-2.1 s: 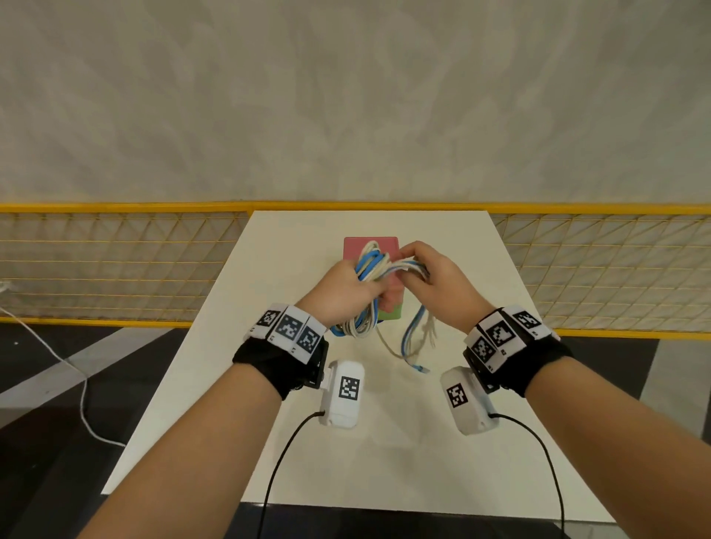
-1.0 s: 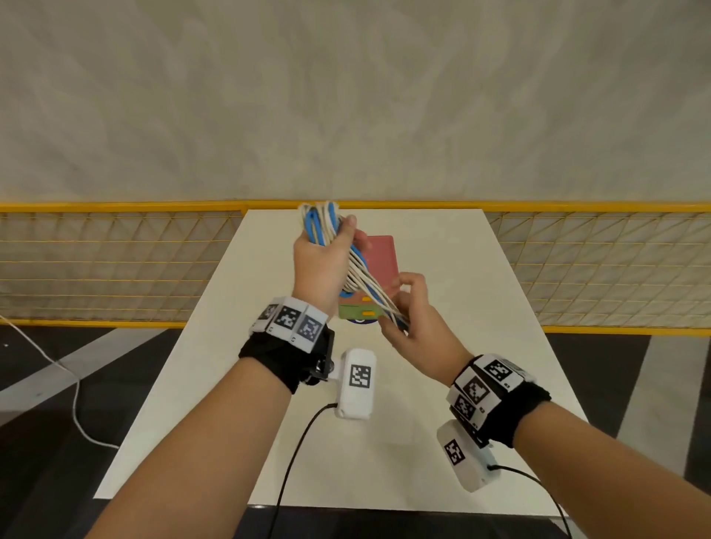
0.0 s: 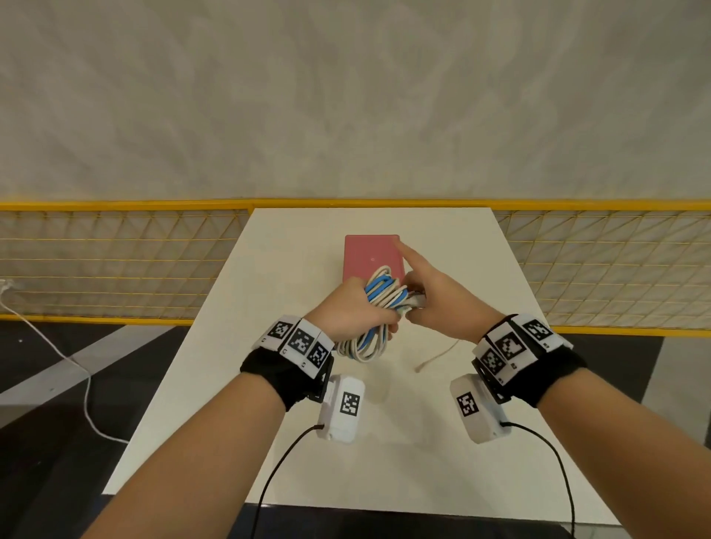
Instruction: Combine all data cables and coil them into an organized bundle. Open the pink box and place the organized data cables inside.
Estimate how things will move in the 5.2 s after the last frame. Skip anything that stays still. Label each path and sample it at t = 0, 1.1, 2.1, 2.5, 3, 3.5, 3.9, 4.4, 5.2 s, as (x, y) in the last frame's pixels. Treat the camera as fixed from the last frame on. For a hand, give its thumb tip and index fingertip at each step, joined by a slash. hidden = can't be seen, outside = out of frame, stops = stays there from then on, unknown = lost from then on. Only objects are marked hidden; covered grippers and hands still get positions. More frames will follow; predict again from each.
bundle of white and blue data cables: (375, 312) (368, 283) (373, 305) (385, 315) (358, 295) (355, 292) (354, 290) (353, 308) (381, 322)
green drawer of the pink box: (375, 317) (375, 317) (375, 317) (375, 317) (375, 317) (365, 279) (361, 296) (370, 321) (377, 333)
left hand: (398, 317)/(395, 317) (387, 272)/(382, 263) (399, 285)/(392, 277) (411, 318)/(406, 303) (373, 304)/(356, 297) (351, 304)/(357, 272) (351, 304)/(357, 276) (353, 321)/(352, 300) (375, 336)/(372, 332)
right hand: (401, 313)/(394, 238) (392, 269)/(373, 254) (399, 321)/(393, 261) (413, 339)/(398, 266) (441, 316)/(436, 282) (381, 311)/(391, 301) (387, 325)/(399, 322) (402, 332)/(404, 304) (392, 339)/(380, 303)

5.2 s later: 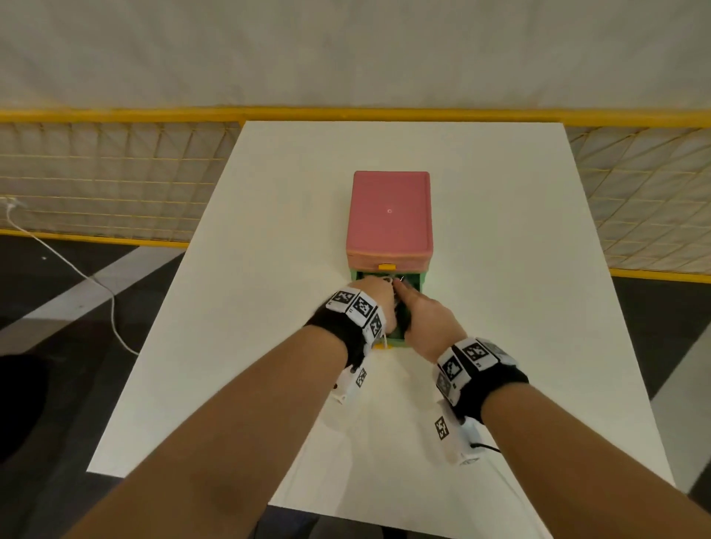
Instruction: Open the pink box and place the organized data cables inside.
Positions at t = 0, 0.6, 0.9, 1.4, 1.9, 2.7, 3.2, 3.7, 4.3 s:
bundle of white and blue data cables: (394, 298) (391, 297) (393, 295) (398, 296) (396, 298) (391, 298) (386, 297) (381, 286) (398, 280)
green drawer of the pink box: (389, 311) (389, 311) (389, 311) (389, 311) (389, 311) (389, 311) (384, 309) (389, 294) (396, 287)
left hand: (385, 315)/(382, 308) (383, 304)/(363, 281) (391, 309)/(370, 295) (399, 312)/(378, 280) (400, 311)/(394, 309) (383, 320)/(391, 318) (340, 280)/(353, 266) (350, 267)/(373, 232) (346, 268)/(373, 233)
right hand: (407, 322)/(394, 273) (404, 323)/(395, 275) (398, 324)/(394, 281) (411, 322)/(407, 314) (409, 323)/(400, 298) (413, 320)/(395, 311) (389, 357)/(392, 318) (397, 319)/(392, 304) (387, 320)/(369, 296)

